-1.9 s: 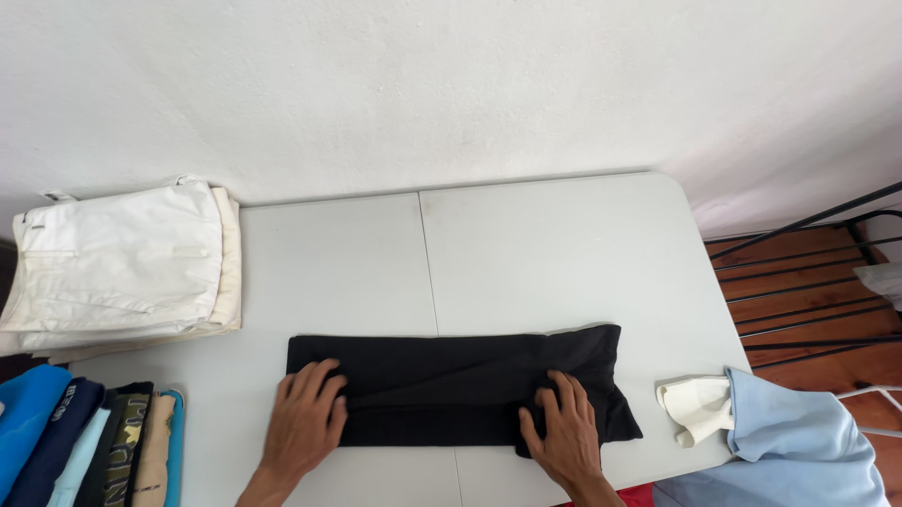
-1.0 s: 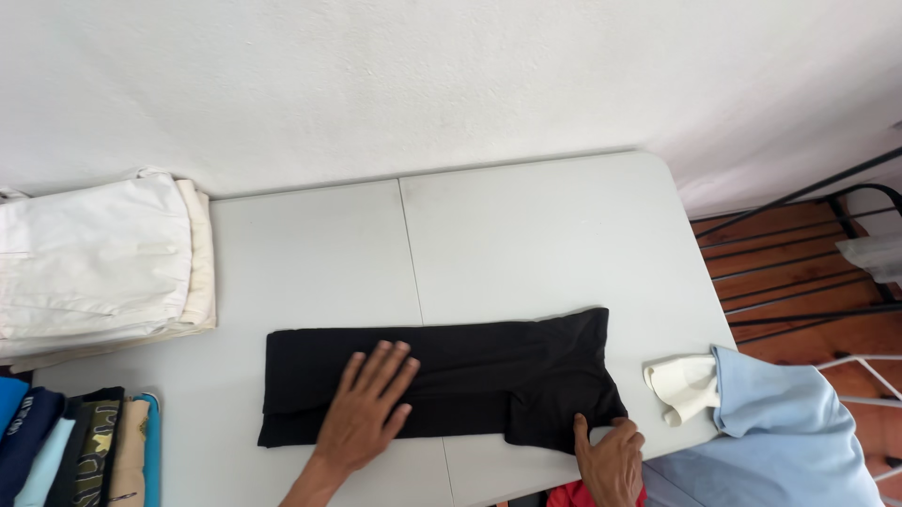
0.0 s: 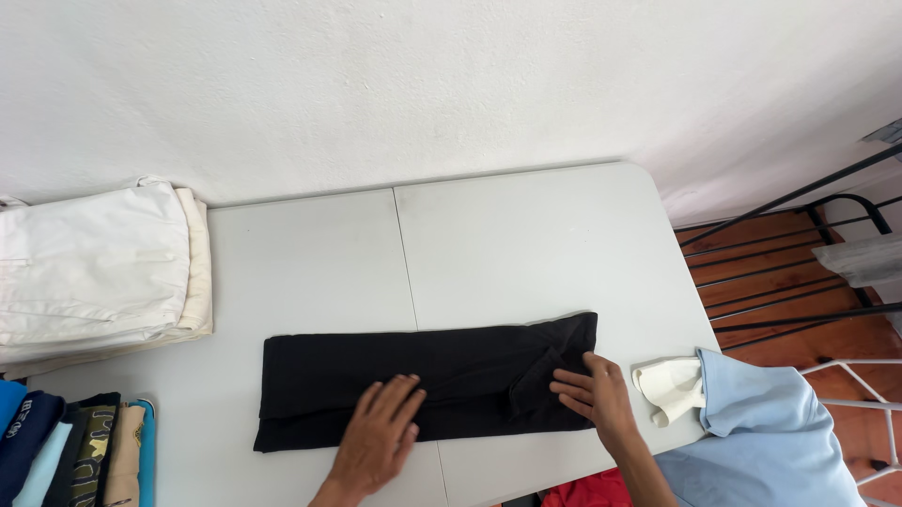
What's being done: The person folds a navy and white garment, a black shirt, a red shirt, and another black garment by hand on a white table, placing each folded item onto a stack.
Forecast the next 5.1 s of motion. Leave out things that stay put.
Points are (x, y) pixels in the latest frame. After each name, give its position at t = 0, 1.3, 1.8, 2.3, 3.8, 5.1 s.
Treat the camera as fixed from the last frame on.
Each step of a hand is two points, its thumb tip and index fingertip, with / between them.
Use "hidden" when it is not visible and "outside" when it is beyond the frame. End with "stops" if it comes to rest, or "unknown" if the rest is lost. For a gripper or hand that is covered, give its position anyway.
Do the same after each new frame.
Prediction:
black shirt: (430, 384) (538, 391) (532, 392) (528, 379) (532, 370) outside
left hand: (415, 426)/(419, 391) (540, 377)/(525, 365) (524, 364)/(523, 347) (468, 358)/(443, 348) (526, 376)/(510, 352) outside
right hand: (593, 358)/(586, 360) (594, 399)/(557, 390) (587, 415)/(586, 397) (503, 416)/(526, 376) (552, 398)/(551, 402) outside

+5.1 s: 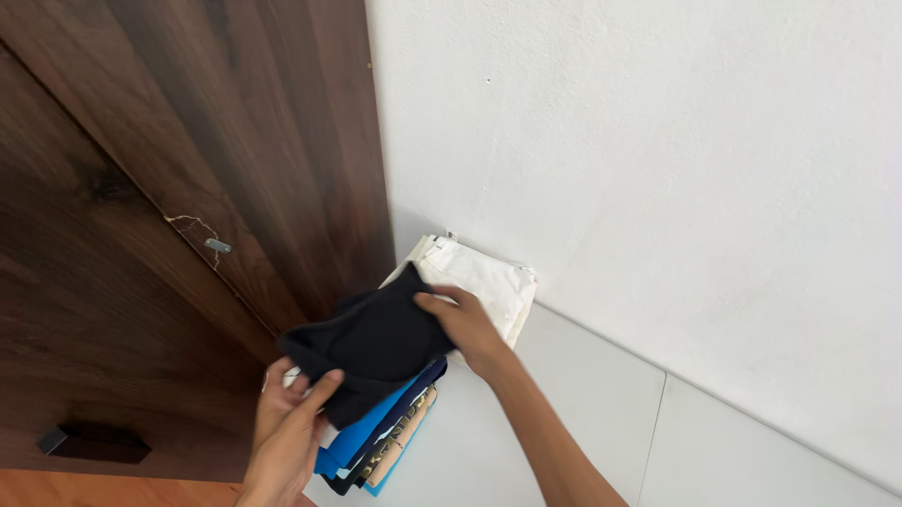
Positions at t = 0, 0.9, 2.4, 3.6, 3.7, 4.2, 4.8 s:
black shirt: (372, 345) (329, 331) hidden hidden hidden hidden (418, 300)
left hand: (335, 370)/(312, 349) (434, 350)/(411, 312) outside outside (795, 394)/(788, 361) (731, 262)/(745, 239) (629, 267)/(620, 258)
right hand: (421, 294)/(424, 292) (552, 412)/(536, 390) outside unknown

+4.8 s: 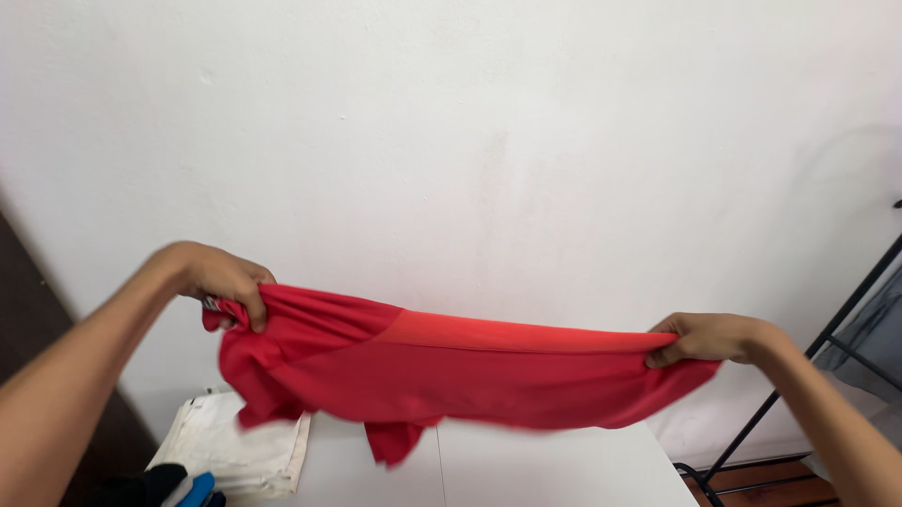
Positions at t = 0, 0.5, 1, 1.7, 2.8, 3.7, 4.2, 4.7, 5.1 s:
red polo shirt: (444, 373) (453, 416) (464, 436) (470, 481) (470, 439) (466, 420) (462, 445) (470, 467) (461, 438)
left hand: (260, 330)/(258, 327) (310, 299)/(312, 302) (364, 426)/(376, 409) outside (377, 391)/(369, 382) (370, 405)/(368, 396) (344, 488)/(360, 470) outside (322, 464)/(324, 476)
right hand: (646, 358)/(639, 351) (602, 365)/(617, 367) (546, 469)/(541, 438) outside (546, 385)/(536, 358) (529, 405)/(540, 382) (549, 475)/(555, 444) outside (609, 477)/(609, 476)

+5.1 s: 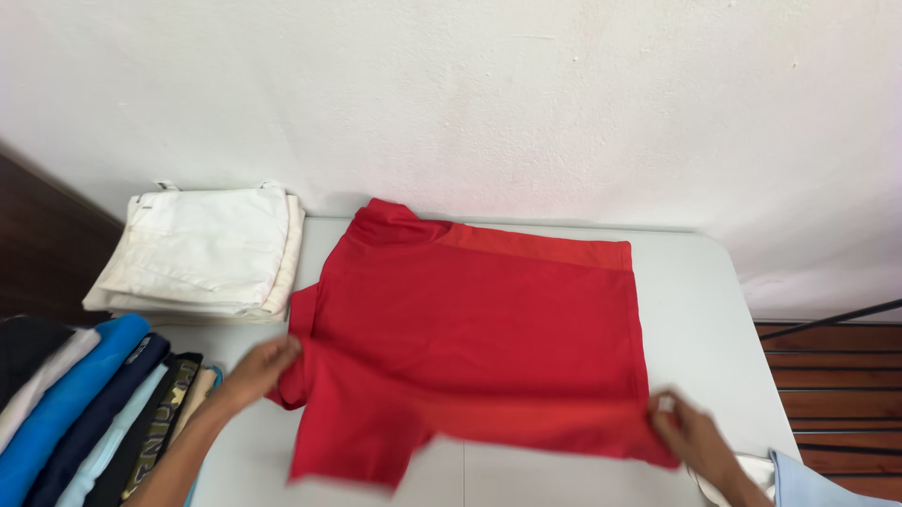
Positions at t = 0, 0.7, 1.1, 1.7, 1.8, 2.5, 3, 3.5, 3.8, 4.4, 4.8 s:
red polo shirt: (472, 338) (484, 322) (476, 338) (479, 337) (476, 338) (482, 346) stops
left hand: (297, 347)/(303, 357) (319, 382)/(307, 370) (311, 421)/(292, 403) (320, 387)/(313, 353) (321, 384)/(317, 370) (325, 372)/(323, 372) (332, 411)/(354, 368) (358, 381)/(348, 356) (365, 375)/(340, 334) (337, 385)/(323, 360) (333, 440)/(328, 388)
right hand: (654, 410)/(653, 405) (682, 396)/(690, 411) (653, 430)/(670, 432) (640, 410)/(662, 418) (649, 409)/(663, 416) (669, 436)/(680, 445) (510, 434)/(516, 402) (441, 380)/(446, 372) (440, 379)/(478, 365) (458, 420)/(480, 384) (542, 452)/(563, 407)

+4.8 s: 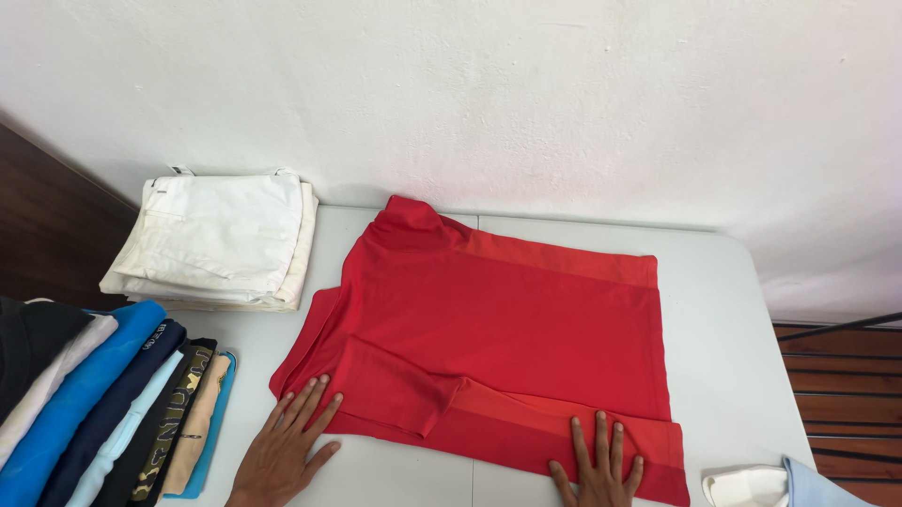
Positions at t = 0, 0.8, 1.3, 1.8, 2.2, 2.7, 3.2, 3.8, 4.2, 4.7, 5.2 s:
red polo shirt: (493, 349) (505, 347) (494, 351) (476, 389) (486, 381) (489, 345) (486, 355) (488, 338) (492, 336) (483, 369) (481, 391)
left hand: (342, 443)/(338, 391) (395, 254)/(378, 245) (347, 281)/(354, 257) (360, 365)/(339, 358) (345, 273)/(345, 270) (365, 218)/(365, 214) (364, 224)/(362, 225) (376, 215)/(373, 218) (384, 230)/(373, 221) (333, 295)/(323, 300) (340, 361)/(332, 350)
right hand: (551, 458)/(575, 414) (643, 304)/(691, 289) (694, 318)/(686, 322) (648, 400)/(669, 413) (706, 319)/(693, 321) (691, 281)/(697, 284) (630, 319)/(657, 326) (664, 264)/(666, 277) (640, 271)/(654, 277) (702, 350)/(687, 353) (662, 429)/(664, 432)

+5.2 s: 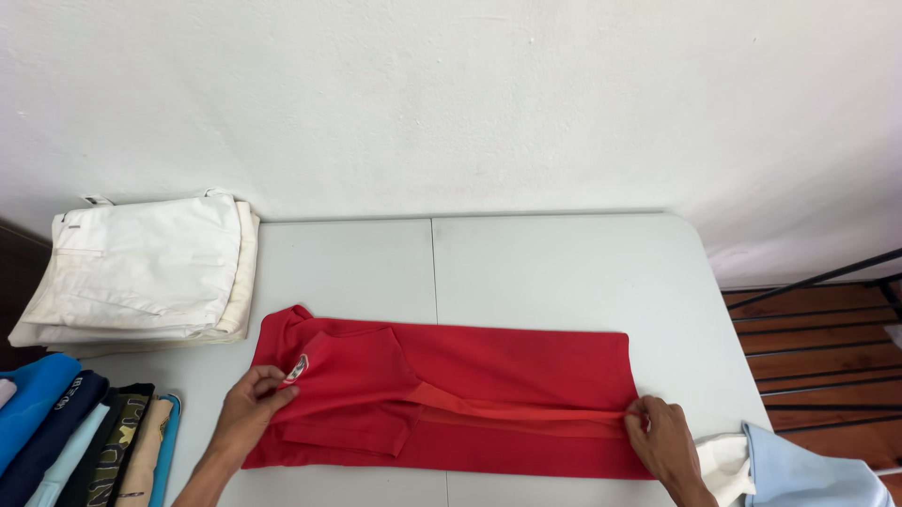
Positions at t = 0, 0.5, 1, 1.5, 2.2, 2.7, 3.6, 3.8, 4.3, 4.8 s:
red polo shirt: (451, 399) (449, 404) (436, 404) (373, 402) (358, 399) (374, 398) (369, 394) (365, 405) (340, 455) (224, 490)
left hand: (297, 388)/(288, 376) (302, 380)/(291, 388) (367, 407)/(350, 359) (316, 414)/(326, 377) (283, 401)/(273, 341) (407, 429)/(399, 401) (343, 401)/(294, 395) (343, 416)/(336, 412) (307, 493)/(311, 447) outside
right hand: (632, 416)/(634, 418) (604, 405)/(637, 387) (595, 403)/(616, 405) (388, 450)/(393, 418) (446, 410)/(478, 397) (452, 418)/(461, 407) (393, 370)/(440, 341) (385, 391)/(430, 364) (359, 434)/(361, 419) outside/(236, 480)

